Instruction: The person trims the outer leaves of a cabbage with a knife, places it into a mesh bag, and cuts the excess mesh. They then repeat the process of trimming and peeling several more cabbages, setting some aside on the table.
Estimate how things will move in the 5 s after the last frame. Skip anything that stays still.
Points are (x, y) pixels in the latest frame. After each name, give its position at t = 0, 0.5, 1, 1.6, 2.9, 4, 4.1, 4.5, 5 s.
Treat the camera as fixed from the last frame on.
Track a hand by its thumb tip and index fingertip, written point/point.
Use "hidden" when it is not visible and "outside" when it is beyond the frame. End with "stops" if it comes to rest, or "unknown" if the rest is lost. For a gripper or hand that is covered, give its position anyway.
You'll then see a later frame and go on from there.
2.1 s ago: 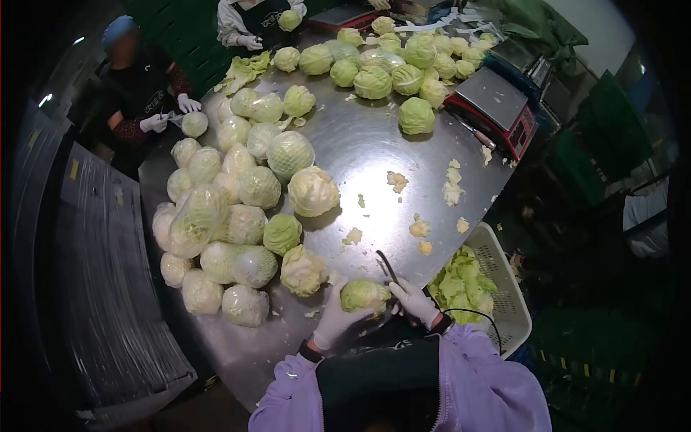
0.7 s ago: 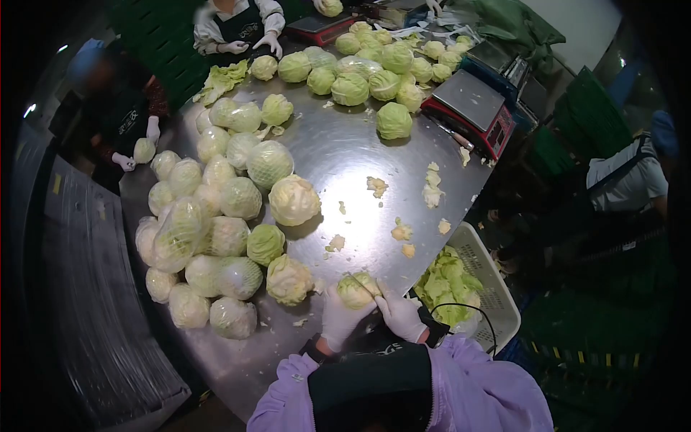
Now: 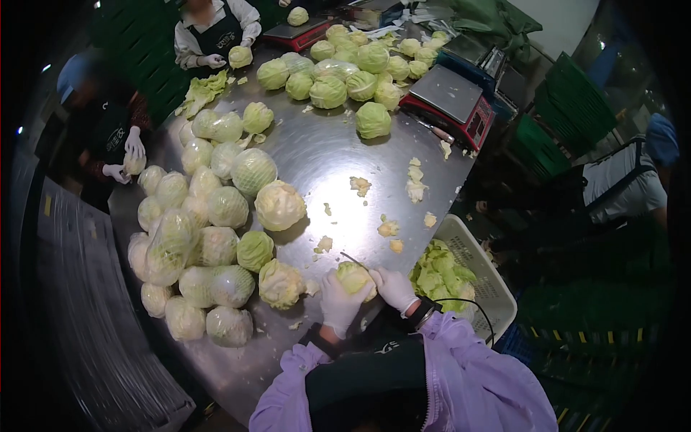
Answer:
curved knife: (356, 262) (368, 262) (426, 251) (394, 260) (413, 259) (375, 260) (393, 252) (444, 237) (386, 262)
green cabbage: (353, 281) (330, 301) (345, 293) (359, 284) (358, 295) (354, 291) (341, 294) (334, 303) (359, 280)
loose cabbage leaves: hidden (361, 280) (399, 283) hidden hidden hidden hidden hidden hidden
loose cabbage leaves: hidden hidden hidden hidden hidden hidden (380, 276) (422, 262) hidden
left hand: (370, 287)/(339, 271) (330, 316)/(315, 297) (326, 300)/(342, 281) (349, 297)/(361, 269) (356, 299)/(357, 276) (324, 283)/(359, 267) (327, 284)/(360, 272) (327, 292)/(364, 285) (350, 286)/(341, 265)
right hand: (372, 273)/(377, 278) (366, 280)/(368, 273) (413, 277)/(409, 269) (396, 293)/(392, 280) (404, 296)/(405, 263) (382, 292)/(386, 263) (386, 278)/(384, 265) (430, 261)/(429, 257) (382, 278)/(368, 284)

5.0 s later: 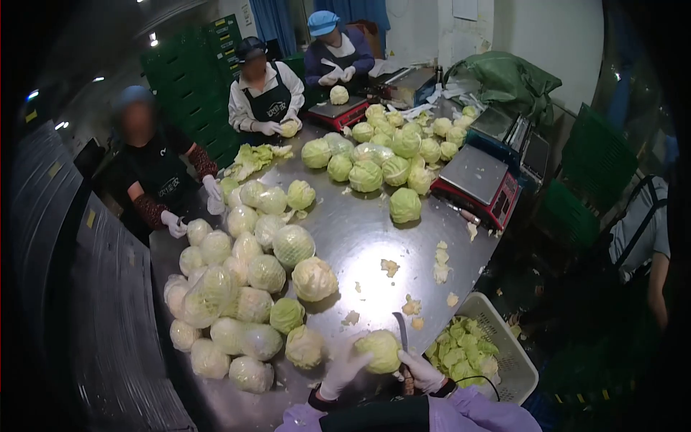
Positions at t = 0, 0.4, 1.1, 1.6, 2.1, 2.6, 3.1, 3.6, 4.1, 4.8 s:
curved knife: (404, 337) (420, 234) (399, 152) (367, 179) (335, 206) (388, 323) (396, 364) (398, 375) (387, 344) (376, 347)
green cabbage: (379, 351) (402, 236) (406, 142) stops
pale green cabbage: (300, 194) (300, 194) (300, 194) (295, 193) (325, 222) (371, 343) (368, 365) (377, 359) (375, 360) (363, 379)
left hand: (368, 356)/(363, 337) (304, 323)/(304, 313) (296, 328)/(293, 324) (314, 354)/(310, 348) (296, 324)/(293, 317) (355, 349)/(365, 335) (376, 382)/(355, 351) (390, 377)/(368, 346) (384, 377)/(366, 344) (366, 398)/(355, 365)
right hand: (398, 351)/(386, 355) (418, 227)/(405, 244) (389, 153)/(390, 151) (292, 208)/(294, 178) (325, 212)/(328, 221) (384, 355)/(379, 334) (400, 385)/(399, 372) (405, 381)/(404, 369) (395, 363)/(397, 360) (385, 358)/(385, 358)

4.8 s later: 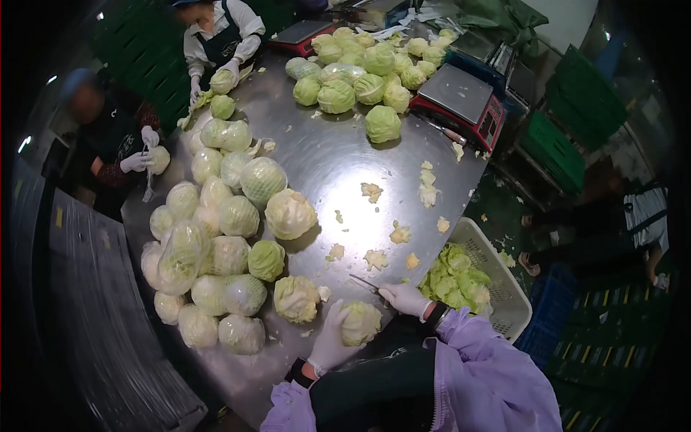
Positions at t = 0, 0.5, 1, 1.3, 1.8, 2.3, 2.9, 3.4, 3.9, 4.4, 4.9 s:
curved knife: (367, 284) (358, 300) (366, 277) (369, 261) (398, 275) (390, 292) (415, 262) (471, 241) (386, 264) (390, 263) (369, 290)
pale green cabbage: (358, 323) (355, 322) (362, 322) (360, 319) (374, 298) (365, 294) (353, 293) (340, 294) (370, 290) (371, 302) (360, 312)
loose cabbage leaves: hidden hidden (369, 297) (368, 288) (380, 267) (366, 269) (404, 280) (439, 290) hidden hidden hidden
left hand: (364, 345)/(347, 309) (360, 344)/(345, 307) (357, 345)/(355, 308) (357, 341)/(350, 304) (380, 323)/(357, 282) (379, 312)/(349, 281) (334, 294)/(364, 284) (310, 294)/(353, 286) (360, 316)/(349, 294) (376, 332)/(345, 281) (374, 333)/(341, 291)
right hand: (378, 296)/(378, 295) (369, 313)/(363, 302) (378, 297)/(377, 290) (378, 283)/(379, 273) (394, 302)/(396, 284) (380, 301)/(389, 281) (414, 284)/(407, 282) (457, 274)/(458, 262) (395, 282)/(373, 286) (390, 277)/(374, 276) (380, 327)/(375, 290)

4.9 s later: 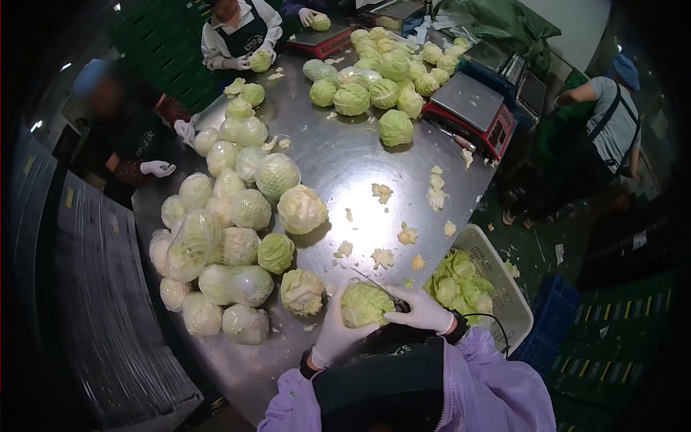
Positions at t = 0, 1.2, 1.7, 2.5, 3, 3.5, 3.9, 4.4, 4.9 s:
curved knife: (376, 284) (368, 314) (391, 271) (407, 250) (405, 242) (340, 279) (362, 260) (367, 262) (433, 244)
pale green cabbage: (366, 306) (370, 320) (368, 308) (355, 308) (348, 292) (342, 289) (350, 289) (353, 291) (361, 286)
left hand: (378, 327)/(348, 284) (368, 343)/(364, 289) (373, 332)/(364, 285) (320, 293)/(355, 285) (312, 293)/(342, 278) (331, 290)/(329, 273) (337, 291)/(330, 275) (344, 290)/(331, 275) (331, 283)/(363, 270)
right hand: (385, 321)/(382, 285) (382, 323)/(384, 307) (405, 295)/(402, 276) (413, 271)/(411, 253) (397, 263)/(393, 254) (359, 295)/(356, 270) (375, 279)/(374, 256) (376, 275)/(377, 259) (438, 264)/(440, 252)

